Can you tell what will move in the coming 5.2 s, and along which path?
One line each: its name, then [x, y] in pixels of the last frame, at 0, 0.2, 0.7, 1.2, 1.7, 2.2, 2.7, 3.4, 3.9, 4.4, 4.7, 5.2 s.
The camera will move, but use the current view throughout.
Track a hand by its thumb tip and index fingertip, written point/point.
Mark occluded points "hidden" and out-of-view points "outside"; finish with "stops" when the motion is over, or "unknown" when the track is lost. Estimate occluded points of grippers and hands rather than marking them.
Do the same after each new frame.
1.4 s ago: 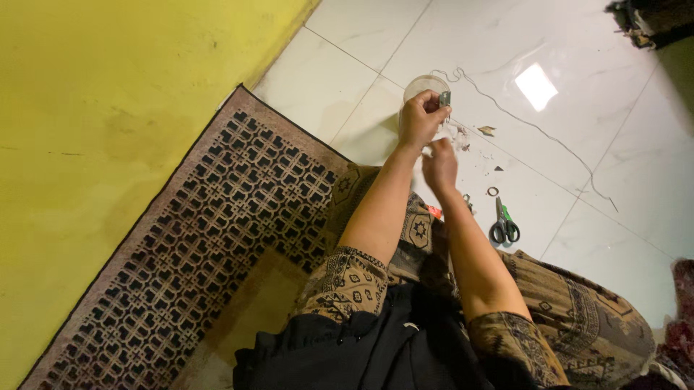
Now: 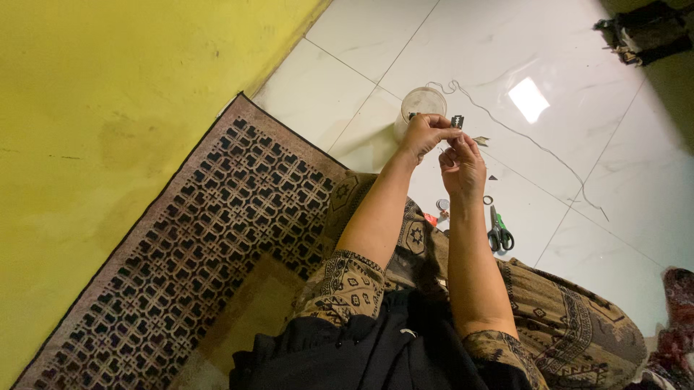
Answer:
clear plastic jar: [421, 108] [421, 108] [420, 112] [435, 140] [439, 136] [434, 128] [427, 125] [419, 121] stops
razor blade: [458, 121] [457, 122] [463, 126] [433, 130] hidden hidden hidden hidden hidden hidden hidden hidden
small metal pin: hidden hidden hidden hidden hidden hidden hidden hidden hidden [468, 192] [470, 182] [475, 174]
left hand: [458, 133]/[455, 130] [458, 131]/[455, 128] [413, 109]/[402, 90] [422, 126]/[426, 117] [425, 126]/[428, 117] [421, 121]/[418, 108] [417, 121]/[412, 103] [455, 126]/[458, 116] [473, 161]/[470, 157] [478, 163]/[474, 166] stops
right hand: [462, 138]/[460, 133] [461, 138]/[461, 132] [468, 139]/[472, 134] [448, 138]/[443, 131] [420, 132]/[421, 132] [455, 122]/[450, 116] [465, 210]/[479, 206] [457, 214]/[462, 194] [460, 208]/[459, 202] [467, 192]/[474, 185] [471, 185]/[478, 178] [486, 174]/[488, 168]

